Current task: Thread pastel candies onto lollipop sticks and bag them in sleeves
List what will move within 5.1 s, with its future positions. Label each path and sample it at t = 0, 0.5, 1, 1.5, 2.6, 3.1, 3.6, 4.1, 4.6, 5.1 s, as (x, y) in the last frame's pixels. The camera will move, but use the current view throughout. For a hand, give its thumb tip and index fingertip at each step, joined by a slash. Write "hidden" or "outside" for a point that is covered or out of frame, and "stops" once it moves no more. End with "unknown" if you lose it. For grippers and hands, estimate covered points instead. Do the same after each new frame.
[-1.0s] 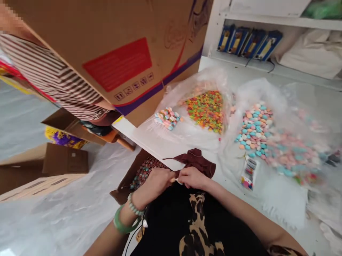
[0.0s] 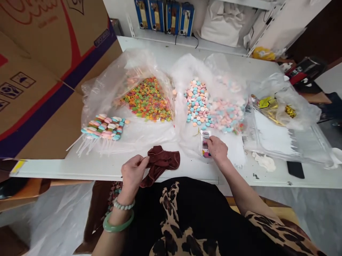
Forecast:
clear printed candy sleeve: (205, 143) (206, 144) (176, 155) (145, 151) (126, 154) (102, 160) (95, 165) (96, 168) (91, 165) (104, 154)
pastel candy skewer: hidden hidden hidden hidden hidden hidden (103, 132) (103, 131) (119, 145) (136, 149)
left hand: (147, 158)/(146, 166) (164, 160)/(167, 158) (183, 158)/(181, 160) (151, 149)/(152, 151) (122, 148)/(129, 151) (99, 159)/(104, 160) (96, 164)/(93, 163) (98, 166)/(95, 165) (93, 162)/(92, 161) (103, 152)/(106, 151)
right hand: (207, 140)/(207, 143) (215, 141)/(212, 143) (176, 150)/(179, 151) (151, 155)/(156, 154) (129, 151)/(138, 155) (107, 152)/(115, 156) (100, 142)/(104, 142) (103, 132)/(103, 135) (119, 157)/(122, 155) (147, 156)/(148, 158)

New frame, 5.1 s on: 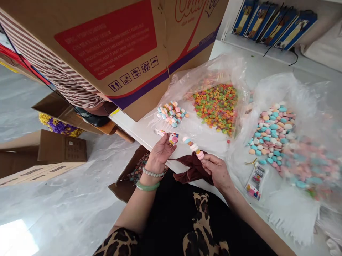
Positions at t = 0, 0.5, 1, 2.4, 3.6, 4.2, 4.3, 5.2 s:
clear printed candy sleeve: (167, 136) (171, 137) (181, 138) (173, 136) (177, 133) (176, 134) (175, 134) (181, 138)
pastel candy skewer: (193, 146) (196, 143) (185, 133) (192, 147) (185, 145) (188, 144) (187, 144) (184, 142)
left hand: (167, 133)/(169, 134) (175, 134)/(175, 136) (191, 143)/(191, 144) (175, 136)/(177, 137) (177, 132)/(179, 132) (181, 137)/(182, 135) stops
right hand: (202, 160)/(200, 161) (202, 157)/(200, 158) (193, 146)/(193, 149) (204, 156)/(201, 158) (194, 154)/(193, 157) (196, 154)/(199, 156) (197, 153)/(198, 156) (191, 153)/(194, 156)

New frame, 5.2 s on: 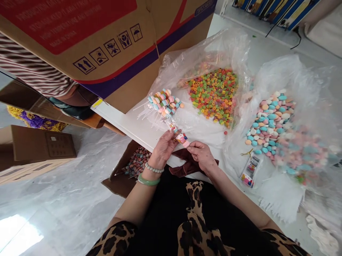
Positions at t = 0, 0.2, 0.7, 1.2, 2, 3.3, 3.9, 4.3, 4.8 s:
left hand: (175, 130)/(177, 130) (174, 129)/(175, 129) (184, 138)/(184, 135) (184, 138)/(184, 138) (183, 138)/(184, 136) (177, 134)/(177, 133) (182, 138)/(184, 137) (178, 134)/(180, 135) (183, 141)/(183, 143)

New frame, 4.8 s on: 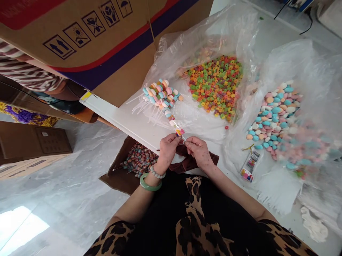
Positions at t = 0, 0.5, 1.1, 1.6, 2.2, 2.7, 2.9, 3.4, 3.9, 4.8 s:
clear printed candy sleeve: (175, 124) (174, 124) (170, 131) (181, 128) (175, 149) (199, 170) (199, 172) (208, 167) (230, 169) (217, 160)
pastel candy skewer: (175, 124) (174, 124) (170, 131) (181, 128) (177, 150) (199, 172) (199, 173) (209, 169) (229, 170) (216, 161)
gold twist tie: (247, 149) (247, 149) (247, 149) (247, 149) (247, 149) (247, 149) (247, 149) (247, 149) (247, 149) (254, 160)
left hand: (182, 136)/(182, 139) (181, 137)/(178, 133) (186, 143)/(186, 145) (183, 143)/(185, 146) (199, 161)/(198, 154) (207, 185)/(204, 181) (206, 174)/(208, 175) (223, 185)/(222, 172) (221, 181)/(214, 182) (215, 171)/(208, 171)
right hand: (186, 142)/(186, 146) (186, 144)/(184, 146) (187, 139)/(187, 142) (193, 144)/(191, 144) (197, 158)/(197, 151) (201, 182)/(201, 187) (207, 193)/(204, 184) (214, 179)/(212, 181) (231, 175)/(229, 167) (255, 164)/(247, 159)

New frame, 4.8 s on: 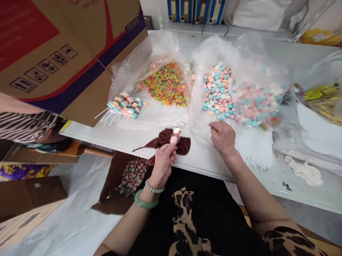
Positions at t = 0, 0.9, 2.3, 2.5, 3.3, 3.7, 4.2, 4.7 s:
clear printed candy sleeve: (176, 135) (174, 136) (189, 154) (165, 168) hidden hidden hidden hidden
pastel candy skewer: (175, 137) (173, 138) (188, 153) (165, 168) hidden hidden hidden hidden
gold twist tie: (211, 126) (171, 148) hidden hidden hidden hidden hidden hidden
clear printed candy sleeve: (220, 135) (220, 135) (220, 135) (220, 135) (220, 135) (220, 136) (198, 141) (172, 140)
right hand: (212, 128)/(207, 127) (173, 149)/(175, 153) (173, 138)/(179, 149) (171, 150)/(175, 151) (218, 135)/(224, 131) (226, 135)/(225, 136) (204, 148)/(198, 143) (178, 142)/(181, 146)

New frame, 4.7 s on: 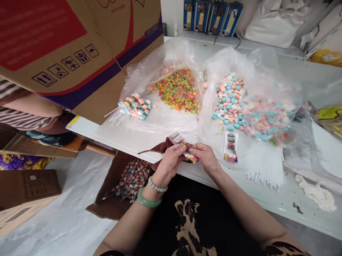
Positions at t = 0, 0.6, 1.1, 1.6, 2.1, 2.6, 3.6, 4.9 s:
clear printed candy sleeve: (183, 147) (149, 141) (134, 135) (115, 135) (114, 137) (115, 136) (130, 136) (137, 136)
pastel candy skewer: hidden hidden hidden hidden hidden (121, 101) (161, 144) (167, 143)
left hand: (189, 146)/(188, 146) (142, 133)/(144, 136) (118, 128)/(125, 129) (114, 132)/(118, 136) (112, 135)/(116, 137) (114, 135)/(115, 137) (126, 136)/(128, 137) (136, 136)/(138, 137)
right hand: (190, 150)/(192, 154) (157, 144)/(160, 144) (143, 134)/(147, 140) (123, 120)/(126, 122) (111, 112)/(111, 112) (118, 117)/(118, 118) (175, 161)/(171, 162) (186, 155)/(180, 152)

